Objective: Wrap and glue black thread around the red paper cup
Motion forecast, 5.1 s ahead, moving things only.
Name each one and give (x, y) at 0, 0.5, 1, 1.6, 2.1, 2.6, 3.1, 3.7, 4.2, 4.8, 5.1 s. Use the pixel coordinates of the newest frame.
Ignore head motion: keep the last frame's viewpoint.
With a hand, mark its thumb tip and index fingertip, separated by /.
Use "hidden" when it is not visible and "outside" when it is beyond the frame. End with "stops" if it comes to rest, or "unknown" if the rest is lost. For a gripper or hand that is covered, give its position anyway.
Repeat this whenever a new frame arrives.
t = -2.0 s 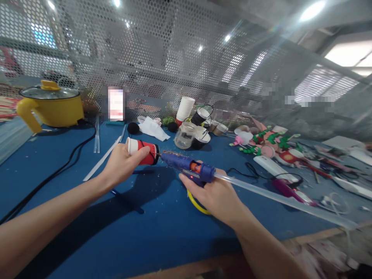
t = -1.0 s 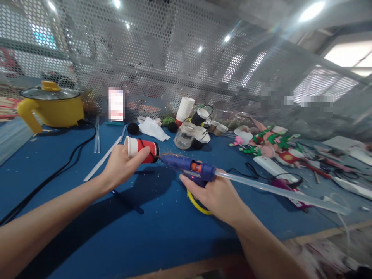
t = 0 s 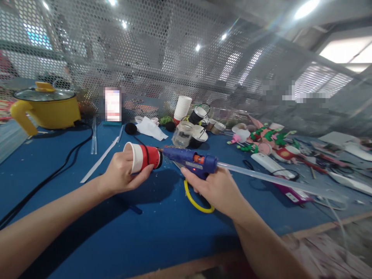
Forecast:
red paper cup: (144, 157) (144, 157) (142, 153) (140, 152) (139, 151) (137, 148) (138, 150) (146, 161) (149, 164) stops
blue hot glue gun: (193, 161) (193, 161) (193, 163) (186, 166) (190, 159) (195, 121) (190, 126) (193, 125) stops
black thread: (145, 150) (145, 150) (143, 147) (138, 145) (138, 144) (137, 141) (138, 142) (151, 152) (165, 140) stops
left hand: (151, 166)/(148, 170) (151, 165)/(147, 172) (150, 156)/(137, 168) (147, 151)/(138, 163) (147, 151)/(138, 162) (145, 149)/(131, 161) (146, 151)/(134, 163) (156, 169)/(153, 175) (157, 159)/(143, 171) (158, 160)/(145, 171) (160, 164)/(144, 175)
right hand: (186, 172)/(177, 169) (193, 174)/(178, 171) (188, 173)/(180, 172) (182, 174)/(179, 176) (183, 171)/(182, 175) (192, 123)/(192, 127) (191, 120)/(193, 127) (154, 155)/(157, 158) (166, 142)/(164, 137) (168, 140)/(166, 137) (167, 142)/(164, 140)

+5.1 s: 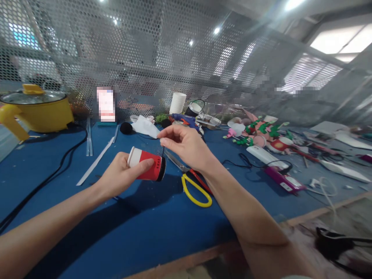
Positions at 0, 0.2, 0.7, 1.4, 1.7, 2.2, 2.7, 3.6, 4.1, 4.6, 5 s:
red paper cup: (146, 164) (146, 164) (146, 163) (143, 161) (137, 157) (140, 160) (140, 162) (146, 163) (146, 166) stops
black thread: (160, 139) (159, 140) (157, 144) (159, 144) (156, 156) (156, 162) (157, 164) (155, 155) (154, 160) (152, 162) (151, 162)
left hand: (155, 163)/(139, 174) (155, 162)/(139, 175) (153, 165)/(136, 177) (150, 154)/(143, 165) (143, 143)/(143, 149) (148, 148)/(146, 155) (145, 143)/(150, 154) (154, 161)/(150, 167) (153, 157)/(148, 169) (154, 163)/(139, 174) (153, 161)/(141, 173)
right hand: (162, 140)/(159, 139) (161, 142)/(158, 140) (160, 146)/(156, 144) (162, 142)/(158, 141) (157, 155)/(161, 156) (153, 165)/(161, 165) (156, 172)/(163, 172) (170, 154)/(158, 146) (163, 161)/(152, 147) (159, 165)/(149, 152) (161, 162)/(151, 150)

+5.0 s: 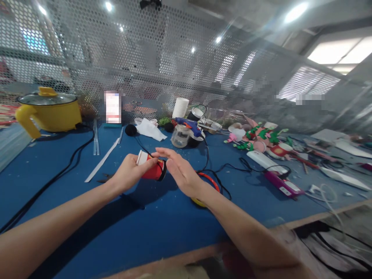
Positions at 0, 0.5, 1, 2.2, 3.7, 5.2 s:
red paper cup: (151, 167) (151, 165) (151, 163) (151, 170) (142, 155) (143, 153)
blue hot glue gun: (189, 126) (189, 126) (189, 126) (189, 126) (188, 150) (184, 158)
black thread: (157, 160) (156, 159) (156, 155) (147, 155) (149, 153) (150, 154)
left hand: (158, 160)/(146, 171) (158, 160)/(150, 172) (158, 156)/(150, 170) (161, 166)/(156, 171) (150, 146)/(149, 151) (149, 149)/(143, 161)

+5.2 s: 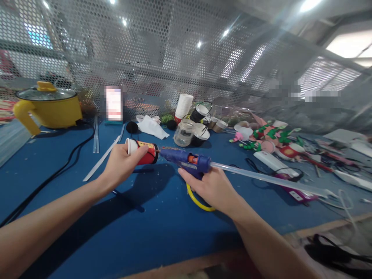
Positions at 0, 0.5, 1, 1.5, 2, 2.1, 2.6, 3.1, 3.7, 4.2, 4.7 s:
black thread: (150, 153) (150, 154) (150, 154) (149, 152) (151, 155) (151, 155) (154, 153) (145, 147) stops
left hand: (149, 148)/(142, 161) (150, 148)/(145, 158) (149, 147)/(146, 157) (147, 146)/(138, 159) (149, 150)/(137, 165) (149, 150)/(134, 165) (149, 152)/(135, 165) (150, 158)/(140, 170) (151, 159)/(139, 170) (150, 155)/(135, 168) (151, 155)/(140, 166)

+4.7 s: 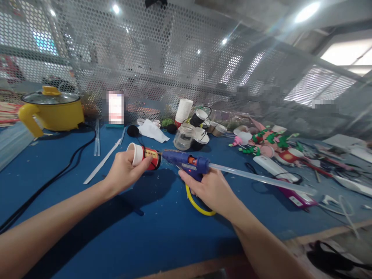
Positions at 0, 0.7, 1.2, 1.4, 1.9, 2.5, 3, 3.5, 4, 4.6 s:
blue hot glue gun: (187, 162) (187, 164) (184, 168) (187, 165) (189, 161) (189, 164) (193, 150) (192, 125) (194, 128) (194, 128)
black thread: (144, 150) (142, 148) (148, 157) (150, 158) (146, 152) (143, 149) (148, 155) (148, 154) (150, 156) (151, 155)
left hand: (152, 158)/(141, 169) (150, 155)/(140, 168) (148, 151)/(146, 159) (150, 153)/(144, 164) (152, 164)/(142, 174) (150, 157)/(138, 170) (148, 150)/(141, 160) (147, 148)/(139, 159) (150, 151)/(144, 161) (157, 167)/(150, 175)
right hand: (184, 173)/(180, 173) (183, 174)/(180, 173) (182, 177)/(179, 178) (182, 175)/(181, 174) (183, 173)/(185, 178) (182, 175)/(181, 173) (187, 162)/(193, 168) (190, 124)/(190, 129) (172, 137)/(176, 136) (152, 158)/(155, 161)

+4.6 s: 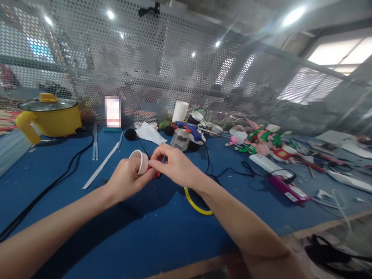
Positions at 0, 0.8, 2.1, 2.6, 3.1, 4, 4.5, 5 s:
red paper cup: (144, 164) (149, 166) (148, 165) (147, 162) (144, 162) (149, 166) (151, 172) (153, 179)
black thread: (149, 157) (161, 144) (157, 148) (161, 146) (159, 164) (162, 162) (155, 161) (146, 156)
left hand: (155, 169)/(149, 177) (157, 162)/(151, 173) (155, 165)/(149, 177) (155, 162)/(148, 172) (152, 151)/(151, 157) (156, 167)/(159, 168) (160, 172)/(152, 177) (163, 174)/(151, 184)
right hand: (150, 161)/(153, 164) (163, 146)/(160, 144) (160, 151)/(158, 149) (164, 146)/(159, 145) (155, 168)/(163, 171) (164, 158)/(166, 167) (167, 158)/(154, 160) (161, 137)/(150, 154)

